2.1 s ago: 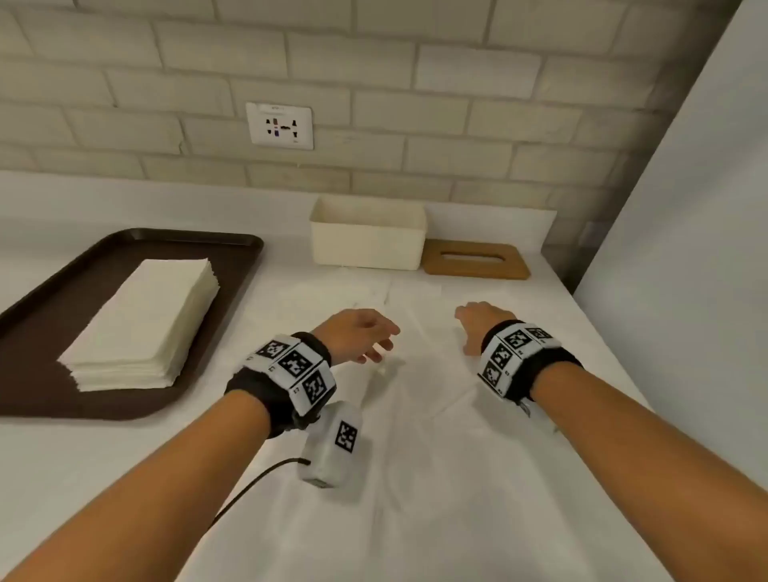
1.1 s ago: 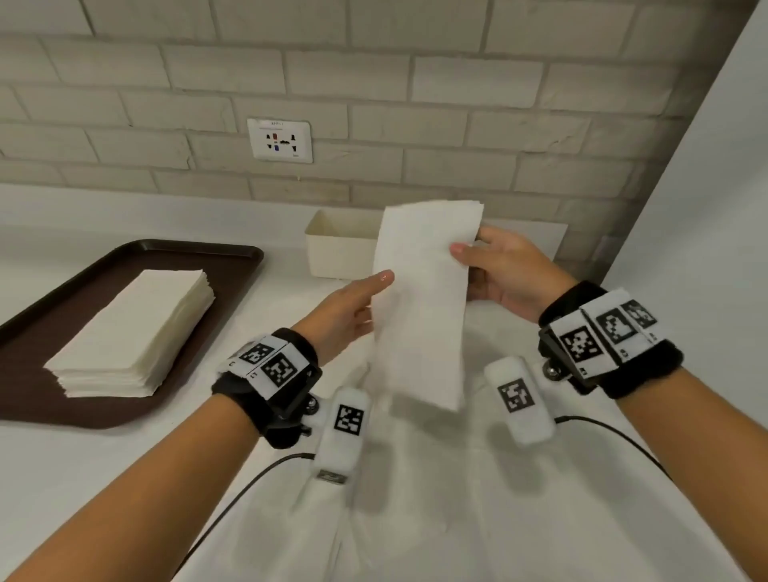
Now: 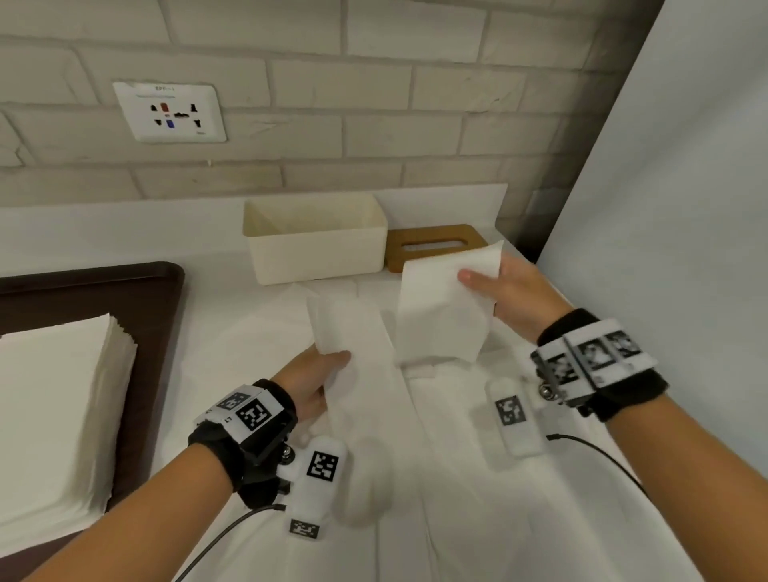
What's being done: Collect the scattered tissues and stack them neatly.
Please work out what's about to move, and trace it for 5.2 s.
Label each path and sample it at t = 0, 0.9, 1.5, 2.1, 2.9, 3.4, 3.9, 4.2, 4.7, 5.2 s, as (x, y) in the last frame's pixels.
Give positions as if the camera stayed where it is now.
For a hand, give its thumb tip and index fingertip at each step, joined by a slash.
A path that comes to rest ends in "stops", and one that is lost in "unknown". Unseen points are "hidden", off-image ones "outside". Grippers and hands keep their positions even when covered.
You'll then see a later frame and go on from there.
white tissue stack: (358, 366) (373, 343) (352, 347) (388, 326) (388, 324) (386, 351) (383, 362) (382, 364) (378, 350) (407, 284)
left hand: (352, 356)/(360, 346) (367, 322)/(370, 330) (347, 328)/(353, 330) (334, 258)/(387, 273) (324, 335)/(321, 312) (343, 364)/(341, 343) (337, 377)/(342, 349) (343, 381)/(349, 354) (333, 371)/(328, 352) (408, 250)/(397, 222)
right hand: (459, 271)/(452, 257) (417, 320)/(425, 323) (474, 337)/(478, 331) (402, 279)/(406, 279) (409, 305)/(406, 296) (441, 364)/(431, 333) (427, 368)/(406, 340) (419, 362)/(406, 344) (425, 345)/(418, 323) (410, 297)/(400, 282)

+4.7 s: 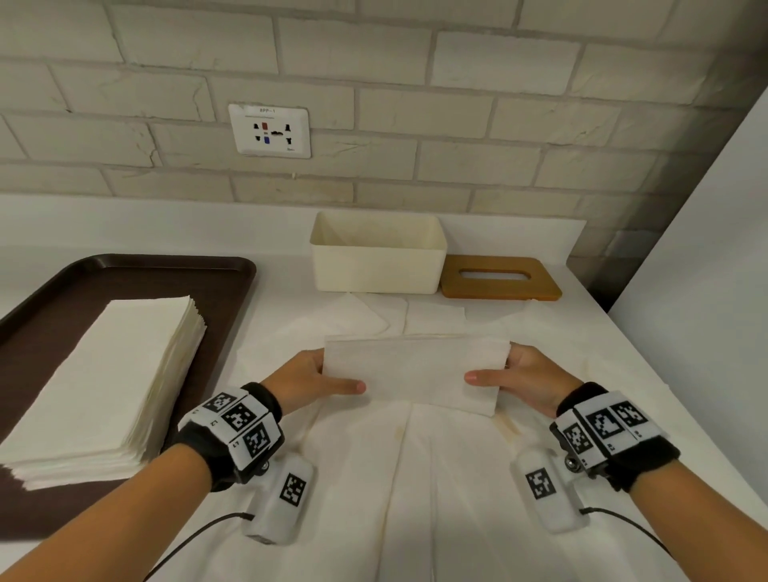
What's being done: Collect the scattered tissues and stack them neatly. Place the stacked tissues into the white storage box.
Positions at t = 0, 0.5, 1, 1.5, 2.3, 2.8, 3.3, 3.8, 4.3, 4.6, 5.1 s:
white tissue stack: (415, 372) (452, 310) (444, 315) (440, 304) (426, 341) (390, 188) hidden hidden hidden hidden hidden
white tissue stack: hidden hidden hidden hidden hidden hidden hidden hidden (434, 359) (447, 289) (337, 349)
left hand: (367, 384)/(366, 364) (456, 276)/(450, 247) (454, 336)/(444, 307) (389, 311)/(379, 299) (398, 348)/(385, 331) (359, 197)/(350, 191) (345, 262)/(336, 251) (363, 252)/(363, 247) (299, 374)/(272, 335) (302, 375)/(272, 361) (315, 337)/(328, 332)
right hand: (464, 376)/(461, 352) (455, 324)/(447, 308) (449, 309)/(450, 293) (515, 301)/(520, 294) (460, 356)/(462, 341) (427, 191)/(432, 188) (413, 248)/(413, 249) (425, 318)/(420, 299) (438, 341)/(447, 330) (451, 269)/(446, 258) (344, 321)/(342, 319)

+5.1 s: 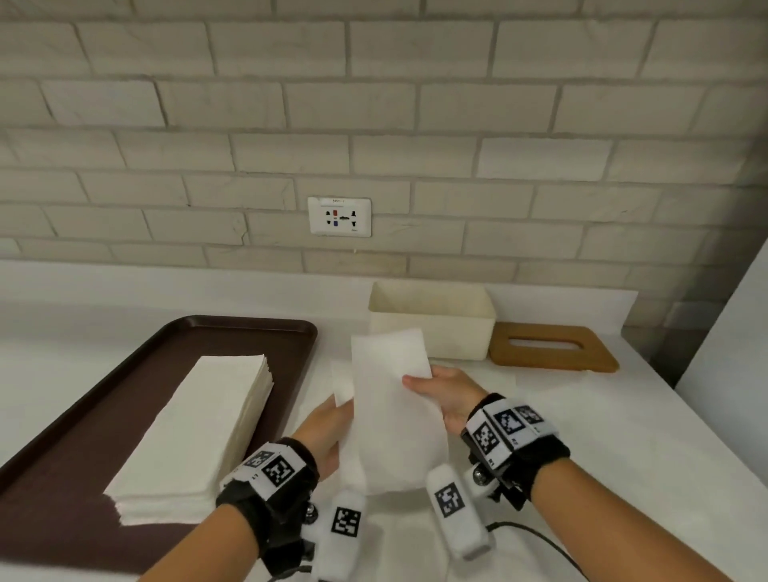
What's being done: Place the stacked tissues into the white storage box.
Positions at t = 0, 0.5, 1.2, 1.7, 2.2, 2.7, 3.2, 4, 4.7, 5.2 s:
white tissue stack: (394, 410) (378, 460) (276, 467) (314, 415) (439, 400) (412, 418) (384, 427) (347, 399) (261, 404) (252, 430)
white tissue: hidden hidden hidden hidden hidden hidden hidden hidden (384, 571) (368, 532)
left hand: (374, 398)/(385, 393) (352, 425)/(369, 441) (239, 449)/(273, 416) (282, 373)/(296, 360) (400, 346)/(442, 348) (397, 378)/(407, 371) (354, 391)/(374, 375) (349, 391)/(346, 351) (261, 378)/(251, 362) (223, 382)/(242, 376)
right hand: (401, 383)/(398, 382) (379, 423)/(389, 430) (333, 420)/(331, 385) (390, 298)/(394, 294) (445, 354)/(447, 350) (417, 371)/(423, 356) (386, 367)/(389, 362) (370, 344)/(365, 342) (383, 506)/(356, 488) (377, 469)/(371, 459)

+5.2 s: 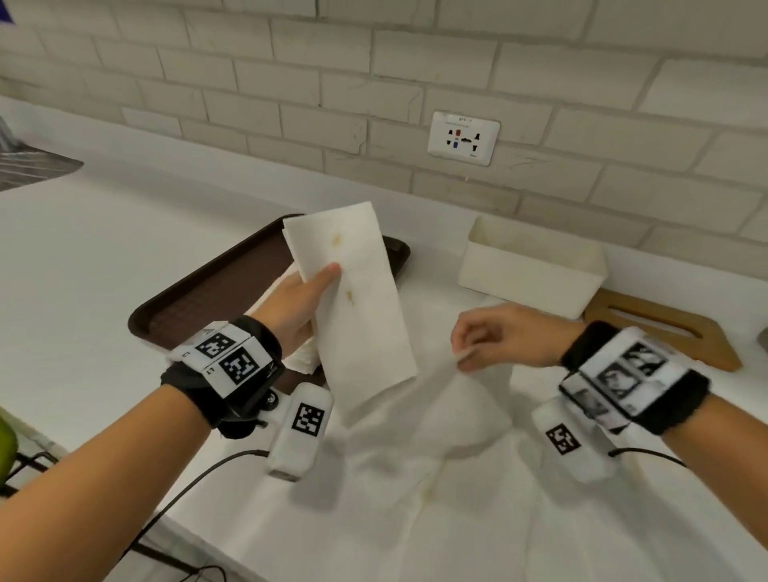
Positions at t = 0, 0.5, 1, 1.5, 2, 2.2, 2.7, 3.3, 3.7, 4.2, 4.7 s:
white tissue stack: (354, 306) (460, 296) (338, 311) (314, 304) (465, 313) (497, 317) (579, 325) (557, 364) (555, 354) (552, 345) (547, 350)
left hand: (340, 258)/(353, 260) (398, 228)/(464, 246) (335, 273)/(335, 271) (309, 264)/(312, 262) (439, 233)/(482, 249) (502, 265)/(512, 269) (518, 327)/(515, 314) (514, 351)/(514, 339) (510, 342)/(515, 314) (524, 338)/(523, 325) (519, 346)/(516, 333)
right hand: (457, 368)/(456, 356) (490, 287)/(485, 278) (402, 369)/(397, 346) (411, 392)/(410, 384) (477, 290)/(474, 284) (507, 294)/(512, 285) (639, 309)/(649, 292) (602, 394)/(605, 377) (590, 393)/(600, 373) (590, 366)/(586, 351) (586, 385)/(581, 366)

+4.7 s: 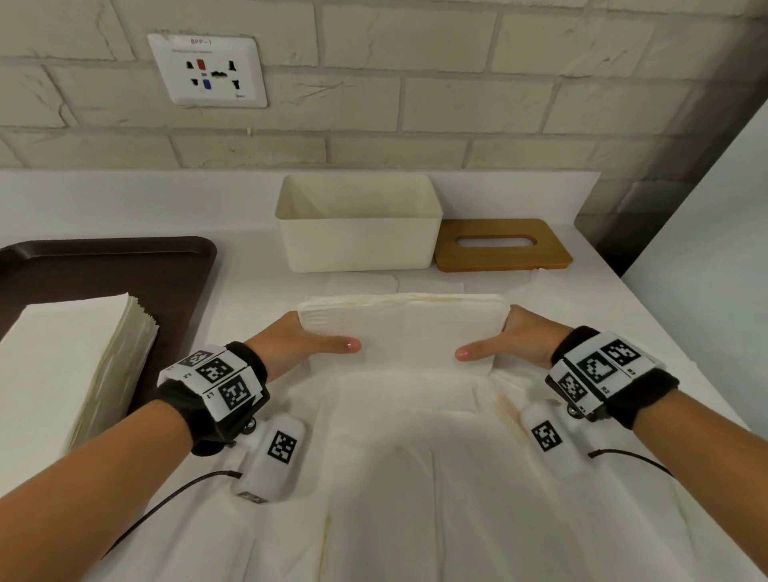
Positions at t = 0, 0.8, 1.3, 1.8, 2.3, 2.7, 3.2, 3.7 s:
white tissue stack: (404, 334) (435, 262) (431, 285) (440, 240) (423, 324) (409, 323) stops
left hand: (369, 351)/(368, 322) (415, 246)/(407, 224) (431, 263)/(436, 239) (382, 287)/(372, 270) (388, 341)/(377, 322) (367, 327)/(364, 311) (376, 331)/(367, 318) (372, 341)/(368, 323)
right hand: (454, 357)/(444, 332) (454, 284)/(455, 263) (436, 286)/(441, 257) (493, 232)/(495, 209) (471, 340)/(469, 321) (460, 340)/(455, 319) (454, 344)/(442, 316) (455, 343)/(442, 320)

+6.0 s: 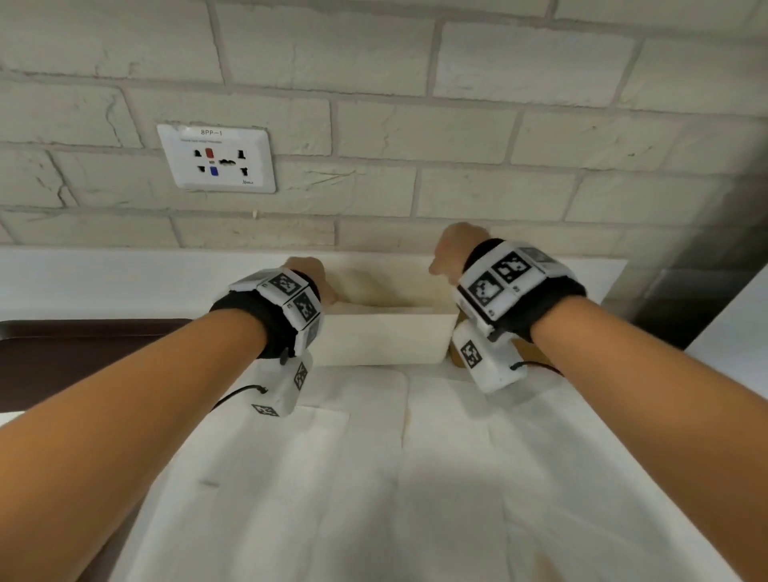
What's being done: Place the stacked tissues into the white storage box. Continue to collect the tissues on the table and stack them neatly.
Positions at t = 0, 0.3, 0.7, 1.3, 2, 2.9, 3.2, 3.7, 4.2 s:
white tissue stack: hidden (450, 437) (444, 433) (514, 430) (514, 442) (434, 424) (380, 451) (424, 428) (563, 457)
white tissue: hidden hidden hidden hidden hidden (592, 449) (579, 444) (590, 402) hidden
left hand: (328, 293)/(309, 279) (354, 335)/(341, 317) (360, 419)/(343, 391) (510, 374)/(501, 383) (483, 394)/(498, 376) (438, 391)/(429, 373) (367, 417)/(382, 394) (412, 370)/(433, 373) (541, 345)/(600, 379)
right hand: (441, 263)/(450, 267) (446, 397)/(471, 370) (460, 409)/(454, 377) (598, 434)/(590, 421) (537, 411)/(520, 401) (628, 460)/(644, 440) (613, 422)/(616, 386) (615, 357)/(593, 325) (577, 397)/(557, 363)

